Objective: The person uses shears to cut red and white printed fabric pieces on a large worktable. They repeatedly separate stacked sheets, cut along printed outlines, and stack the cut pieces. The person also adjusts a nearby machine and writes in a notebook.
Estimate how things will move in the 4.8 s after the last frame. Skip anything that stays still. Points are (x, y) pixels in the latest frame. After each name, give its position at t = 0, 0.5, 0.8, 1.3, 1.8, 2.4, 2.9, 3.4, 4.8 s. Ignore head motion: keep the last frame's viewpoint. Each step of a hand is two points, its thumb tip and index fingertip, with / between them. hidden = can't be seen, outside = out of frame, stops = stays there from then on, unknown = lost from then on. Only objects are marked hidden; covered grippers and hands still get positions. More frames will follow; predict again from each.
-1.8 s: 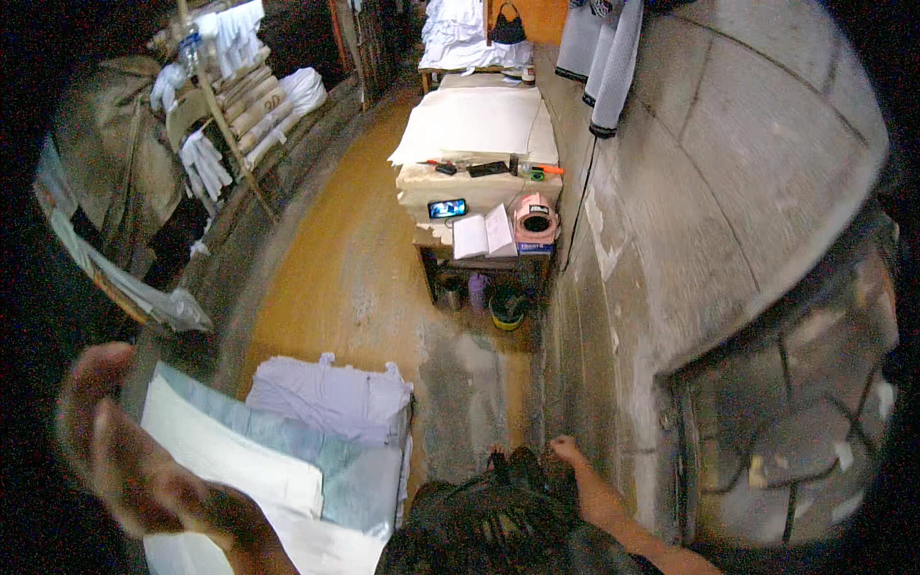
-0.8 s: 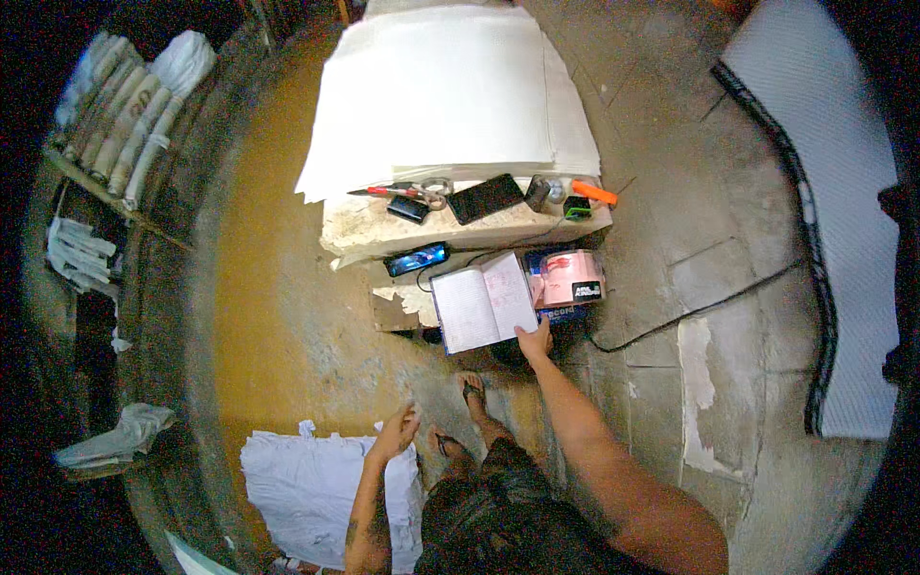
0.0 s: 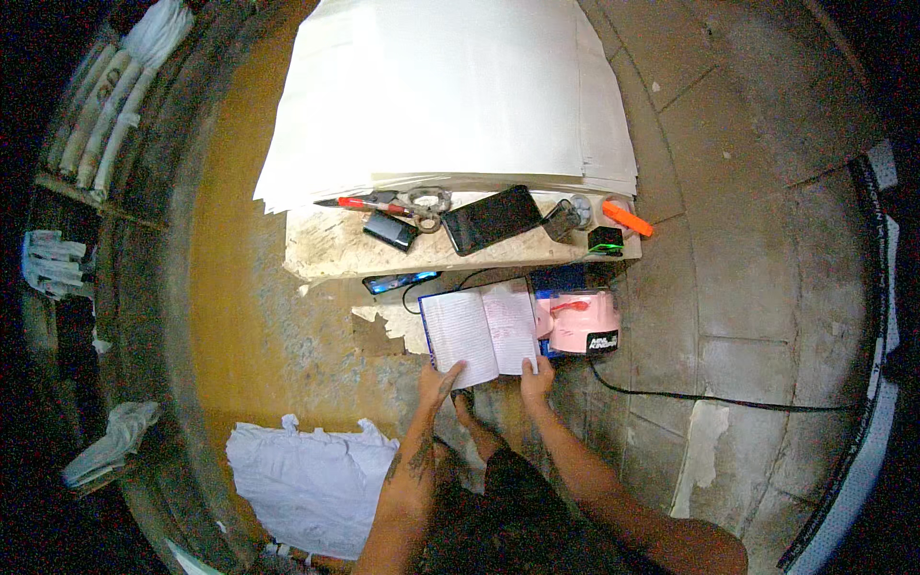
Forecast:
blue-covered notebook: (482, 332) (481, 334) (485, 334) (459, 400) outside outside outside stops
left hand: (462, 364)/(442, 357) (457, 363)/(442, 349) (477, 360)/(464, 355) (468, 418)/(456, 420) outside/(376, 569) outside outside outside outside
right hand: (524, 358)/(529, 357) (536, 354)/(533, 354) (530, 348)/(520, 344) (504, 312)/(501, 302) (346, 474)/(342, 471) outside outside outside outside

